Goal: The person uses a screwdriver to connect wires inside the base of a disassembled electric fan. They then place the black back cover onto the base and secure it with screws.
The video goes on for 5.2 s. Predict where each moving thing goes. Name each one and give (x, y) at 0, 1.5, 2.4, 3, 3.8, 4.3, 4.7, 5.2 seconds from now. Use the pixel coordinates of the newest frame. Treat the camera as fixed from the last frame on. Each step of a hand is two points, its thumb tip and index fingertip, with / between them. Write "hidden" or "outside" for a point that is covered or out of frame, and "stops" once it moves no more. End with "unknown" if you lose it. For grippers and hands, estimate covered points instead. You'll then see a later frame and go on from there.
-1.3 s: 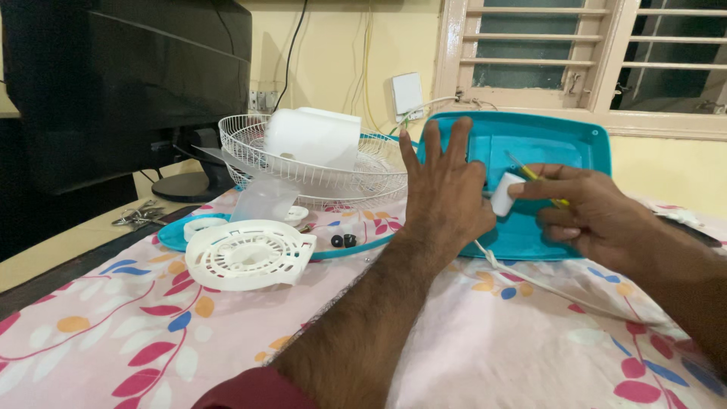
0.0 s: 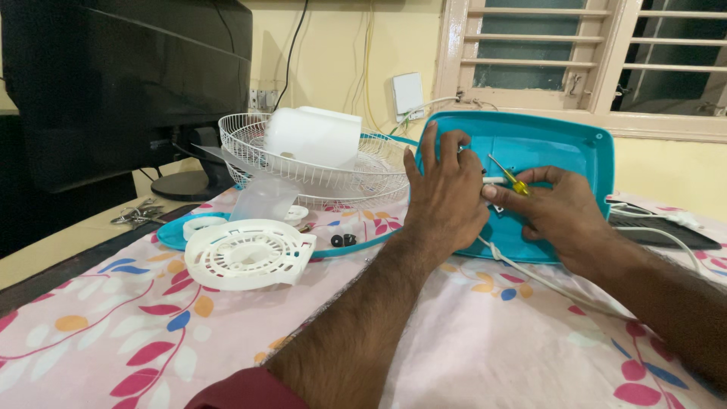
yellow-handled screwdriver: (518, 185) (550, 170) stops
left hand: (473, 200)/(467, 167) (470, 207)/(475, 171) (489, 197)/(488, 157) (489, 200)/(489, 156) stops
right hand: (490, 193)/(509, 188) (509, 179)/(511, 187) (516, 189)/(511, 170) (519, 181)/(512, 172) stops

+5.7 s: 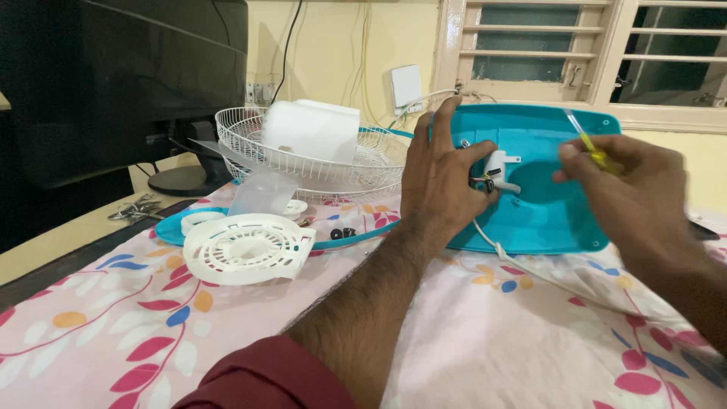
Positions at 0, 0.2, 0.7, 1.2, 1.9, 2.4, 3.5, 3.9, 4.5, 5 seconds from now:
yellow-handled screwdriver: (595, 153) (582, 221) (582, 277) stops
left hand: (493, 200)/(492, 153) (494, 200)/(493, 153) (498, 169)/(495, 148) (494, 180)/(493, 148) (497, 197)/(495, 155) (503, 201)/(496, 158) (505, 199)/(504, 150) stops
right hand: (564, 153)/(567, 152) (561, 239)/(577, 250) (452, 178)/(442, 164) (369, 254)/(357, 251) (537, 163)/(535, 166) (558, 163)/(550, 163) (548, 160)/(537, 158) (549, 161)/(541, 159) (545, 165)/(542, 162) (541, 163)/(539, 164)

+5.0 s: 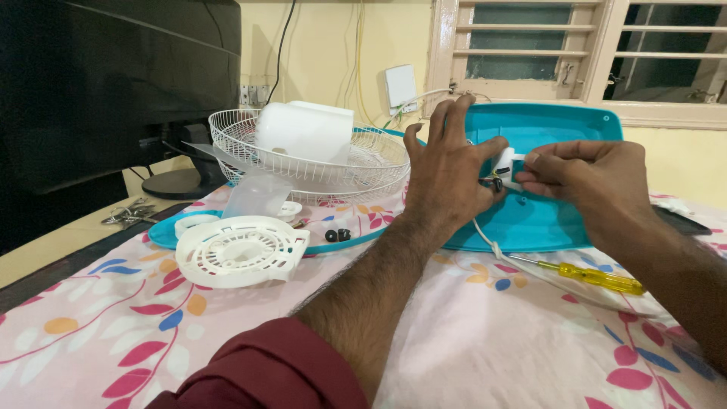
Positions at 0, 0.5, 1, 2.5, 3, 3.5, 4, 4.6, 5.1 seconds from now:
yellow-handled screwdriver: (578, 272) (578, 272) (578, 272) (578, 272) (578, 272) (595, 281) (567, 172) (563, 168) (556, 163)
right hand: (537, 160)/(535, 161) (534, 160)/(538, 158) (526, 155)/(541, 166) (525, 158)/(542, 177) (529, 147)/(521, 160) (578, 282)/(578, 274) (576, 179)/(585, 189) (576, 174)/(588, 194) (567, 167)/(581, 172)

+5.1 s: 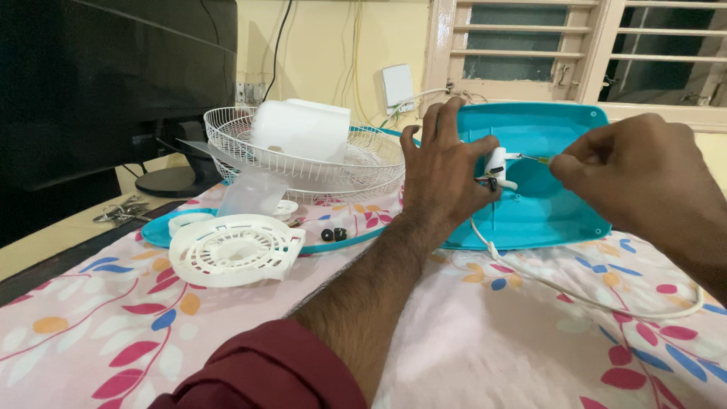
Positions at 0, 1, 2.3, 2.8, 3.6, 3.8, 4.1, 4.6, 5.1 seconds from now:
yellow-handled screwdriver: (552, 162) (545, 170) (536, 163) (551, 167) (550, 167) (542, 161) stops
left hand: (495, 198)/(493, 153) (495, 196)/(496, 153) (486, 200)/(492, 149) (514, 149)/(503, 98) (505, 154)/(511, 104) (511, 163)/(520, 153) (513, 172)/(514, 159) stops
right hand: (563, 167)/(577, 173) (533, 153)/(531, 187) (540, 172)/(572, 193) (553, 173)/(571, 181) (542, 153)/(546, 180) (544, 168)/(578, 189) (545, 168)/(567, 170) (544, 168)/(566, 195) (546, 175)/(570, 177)

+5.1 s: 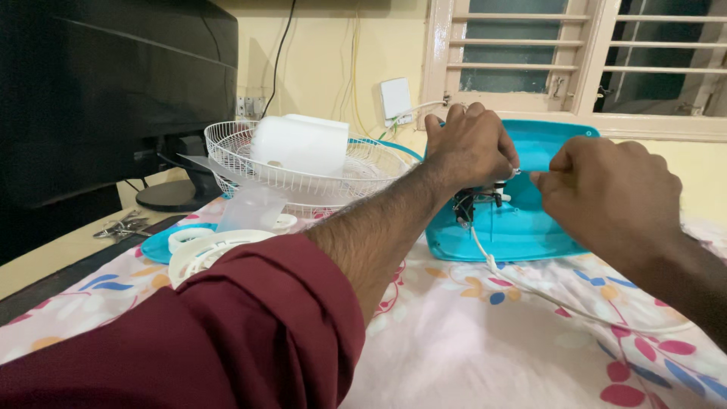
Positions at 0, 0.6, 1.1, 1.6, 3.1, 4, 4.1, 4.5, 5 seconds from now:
yellow-handled screwdriver: (534, 174) (537, 173) (544, 174) (544, 179) (544, 177) (556, 181) (539, 176) (538, 176) (532, 175)
right hand: (543, 186)/(567, 188) (543, 178)/(582, 201) (554, 183)/(576, 185) (540, 166)/(550, 206) (562, 174)/(585, 178) (535, 185)/(557, 186) (536, 179)/(556, 189) (539, 183)/(563, 198) (532, 181)/(553, 190)

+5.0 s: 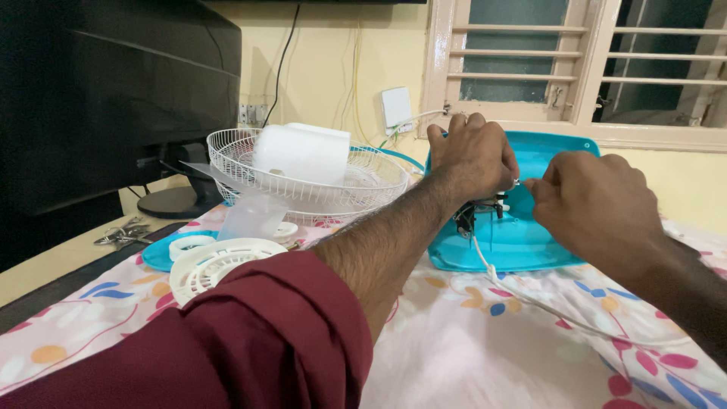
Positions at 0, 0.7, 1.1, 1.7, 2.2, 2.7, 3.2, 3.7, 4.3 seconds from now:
yellow-handled screwdriver: (532, 185) (539, 190) (529, 187) (532, 189) (529, 191) (563, 204) (555, 195) (534, 216) (545, 200)
left hand: (505, 185)/(509, 181) (502, 189)/(507, 182) (502, 189)/(507, 182) (500, 191)/(505, 183) (502, 194)/(508, 178) (459, 161)/(490, 158) (459, 168)/(473, 175) (479, 174)/(491, 167) (473, 218)/(485, 186)
right hand: (532, 192)/(553, 201) (536, 184)/(540, 190) (529, 192)/(548, 202) (537, 190)/(550, 193) (539, 192)/(564, 191) (558, 213)/(560, 223) (531, 208)/(531, 189) (506, 227)/(513, 200) (518, 219)/(521, 206)

